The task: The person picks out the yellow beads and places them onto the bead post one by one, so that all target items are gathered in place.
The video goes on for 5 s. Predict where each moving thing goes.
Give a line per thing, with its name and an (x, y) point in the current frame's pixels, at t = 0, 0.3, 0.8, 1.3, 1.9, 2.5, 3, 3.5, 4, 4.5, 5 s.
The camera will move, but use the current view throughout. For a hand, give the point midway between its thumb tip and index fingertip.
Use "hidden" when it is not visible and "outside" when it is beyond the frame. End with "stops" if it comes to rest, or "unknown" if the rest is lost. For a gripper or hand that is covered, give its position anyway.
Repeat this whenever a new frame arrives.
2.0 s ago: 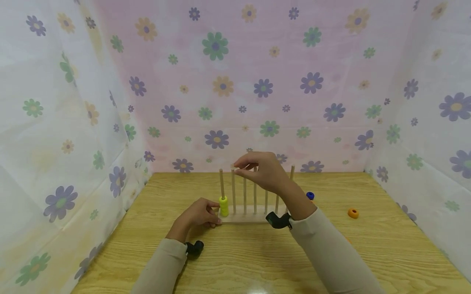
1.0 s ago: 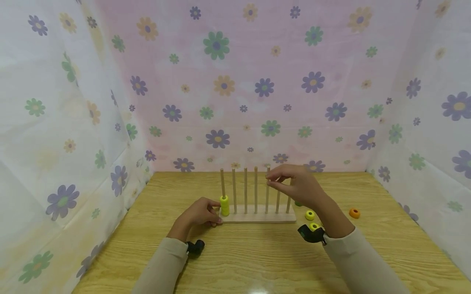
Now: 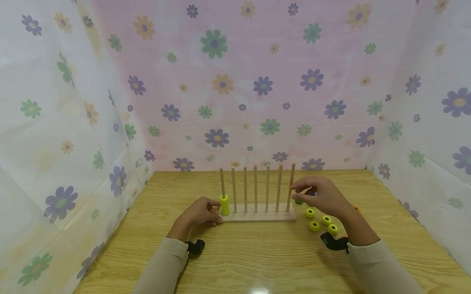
yellow bead: (310, 213) (310, 213) (310, 213) (309, 214) (310, 213) (309, 213) (310, 212) (310, 209) (309, 204) (308, 198) (305, 194)
right hand: (297, 194) (301, 201) (309, 205) (313, 210) (313, 212) (314, 214) (314, 213) (313, 208) (313, 204) (311, 199) (308, 195)

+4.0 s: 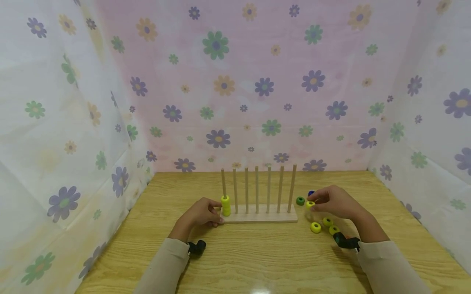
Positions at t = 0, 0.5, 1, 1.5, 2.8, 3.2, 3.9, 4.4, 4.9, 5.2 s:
yellow bead: (310, 205) (310, 199) (307, 195) (306, 190) (297, 175) (291, 172) (274, 168) (261, 166) (251, 165) (246, 165)
right hand: (314, 205) (313, 200) (310, 196) (308, 191) (302, 176) (295, 172) (278, 169) (266, 168) (255, 166) (251, 165)

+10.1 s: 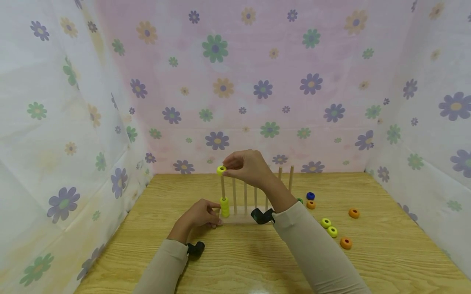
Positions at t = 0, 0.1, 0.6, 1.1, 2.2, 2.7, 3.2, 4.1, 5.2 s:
yellow bead: (222, 170) (222, 170) (222, 171) (222, 171) (224, 197) stops
right hand: (227, 171) (227, 171) (227, 171) (227, 171) (227, 172) (227, 170) (235, 169) (266, 176) (309, 194)

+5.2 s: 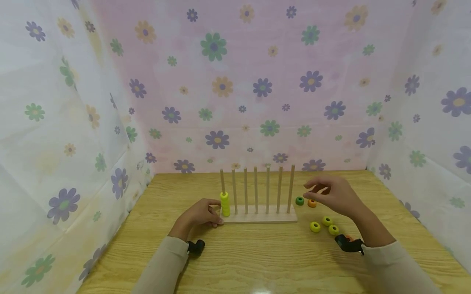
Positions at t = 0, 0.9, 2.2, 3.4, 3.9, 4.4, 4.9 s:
yellow bead: (327, 221) (327, 221) (326, 218) (317, 199) (312, 189) (307, 181) (302, 175)
right hand: (309, 192) (326, 213) (330, 217) (322, 199) (317, 189) (311, 182) (306, 177)

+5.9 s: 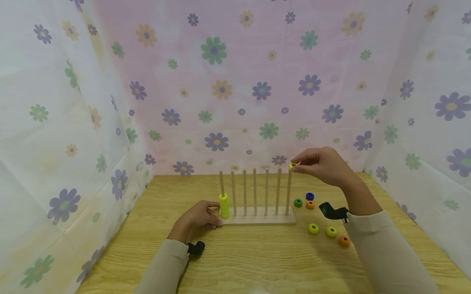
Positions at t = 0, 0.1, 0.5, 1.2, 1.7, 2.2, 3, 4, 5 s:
yellow bead: (292, 166) (291, 165) (282, 164) (265, 164) (255, 166) (246, 167) (232, 168) (223, 169) (220, 170)
right hand: (297, 167) (296, 166) (287, 164) (270, 165) (260, 167) (250, 168) (238, 169) (228, 170) (225, 171)

